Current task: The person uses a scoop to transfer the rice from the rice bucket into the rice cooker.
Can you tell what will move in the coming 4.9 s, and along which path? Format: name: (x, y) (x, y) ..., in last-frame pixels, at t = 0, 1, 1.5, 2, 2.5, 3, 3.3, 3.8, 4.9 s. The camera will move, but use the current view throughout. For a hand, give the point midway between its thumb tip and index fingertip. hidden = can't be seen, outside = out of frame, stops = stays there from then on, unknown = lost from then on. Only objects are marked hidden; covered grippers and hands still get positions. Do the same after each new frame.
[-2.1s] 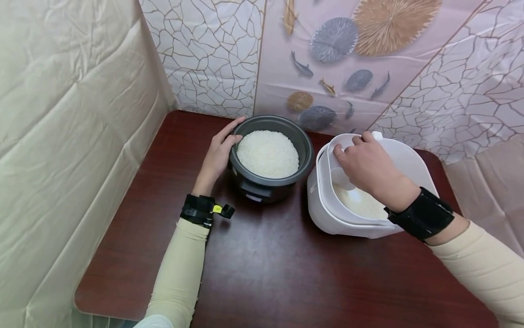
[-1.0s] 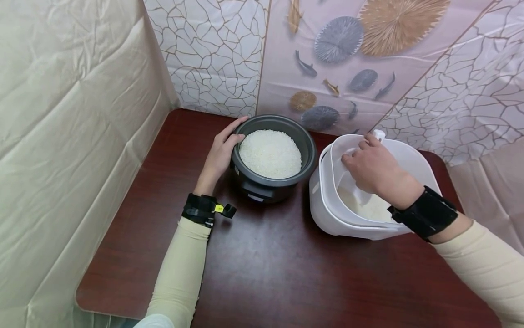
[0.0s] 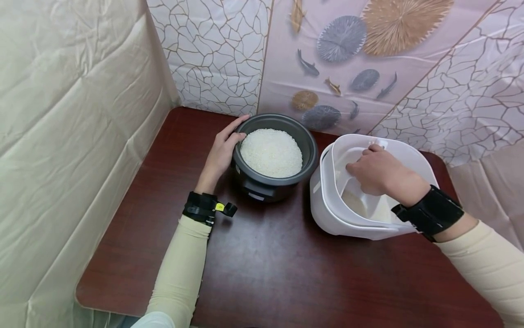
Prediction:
white plastic rice scoop: (365, 195) (369, 195) (369, 195) (369, 191) (369, 188) (368, 183) (370, 182) (373, 176) (378, 174)
right hand: (364, 177) (366, 182) (370, 181) (374, 177) (381, 174) (382, 171) (387, 168) (391, 163) (395, 162)

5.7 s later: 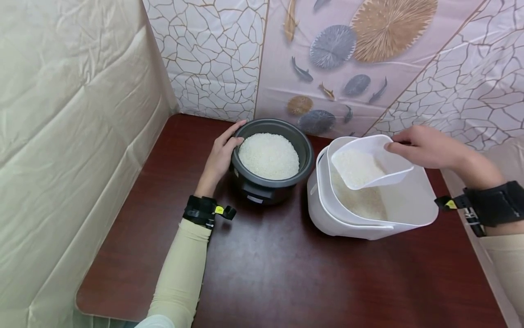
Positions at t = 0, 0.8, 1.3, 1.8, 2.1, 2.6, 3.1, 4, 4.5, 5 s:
white plastic rice scoop: (373, 161) (338, 138) (309, 135) (292, 138) (292, 141) (294, 142) (295, 143) (296, 145) (303, 145) (310, 141)
right hand: (393, 152) (365, 130) (339, 123) (322, 124) (322, 127) (323, 127) (323, 127) (324, 130) (329, 129) (337, 128)

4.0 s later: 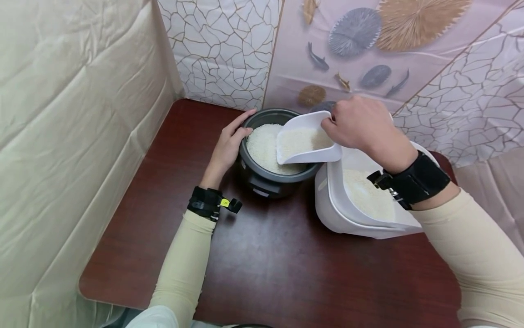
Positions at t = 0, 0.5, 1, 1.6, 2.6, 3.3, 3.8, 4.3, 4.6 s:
white plastic rice scoop: (310, 139) (317, 140) (326, 136) (322, 129) (333, 124) (344, 126) (352, 133) (371, 144) (376, 146)
right hand: (342, 125) (347, 124) (356, 123) (357, 123) (374, 119) (389, 124) (393, 133) (403, 145) (407, 145)

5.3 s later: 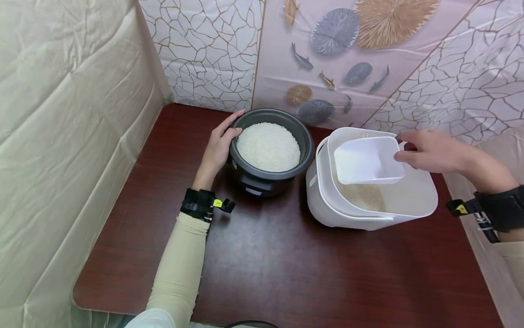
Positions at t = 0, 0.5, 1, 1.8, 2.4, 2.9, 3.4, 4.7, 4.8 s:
white plastic rice scoop: (370, 160) (369, 168) (372, 175) (373, 186) (364, 189) (359, 185) (354, 183) (370, 170) (371, 170)
right hand: (395, 152) (393, 158) (393, 167) (387, 177) (378, 180) (368, 180) (361, 177) (389, 161) (390, 161)

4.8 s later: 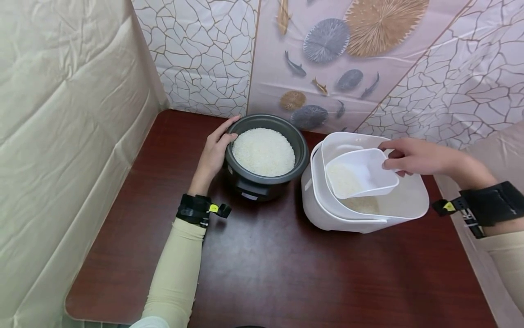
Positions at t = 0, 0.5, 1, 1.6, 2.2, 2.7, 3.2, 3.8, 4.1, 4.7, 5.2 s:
white plastic rice scoop: (363, 173) (362, 172) (367, 167) (362, 151) (334, 130) (317, 130) (315, 131) (313, 133) (312, 135) (314, 135) (301, 123)
right hand: (382, 164) (382, 163) (387, 159) (383, 144) (356, 128) (339, 118) (342, 118) (341, 118) (344, 117) (339, 118) (329, 107)

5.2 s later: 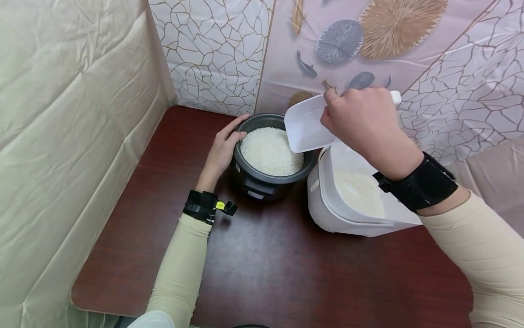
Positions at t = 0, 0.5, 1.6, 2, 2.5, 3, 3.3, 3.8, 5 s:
white plastic rice scoop: (314, 123) (309, 124) (372, 130) (381, 145) (372, 164) (358, 177) (351, 179) (348, 180) (365, 168)
right hand: (342, 108) (340, 106) (413, 125) (418, 140) (398, 150) (378, 170) (366, 173) (358, 174) (380, 158)

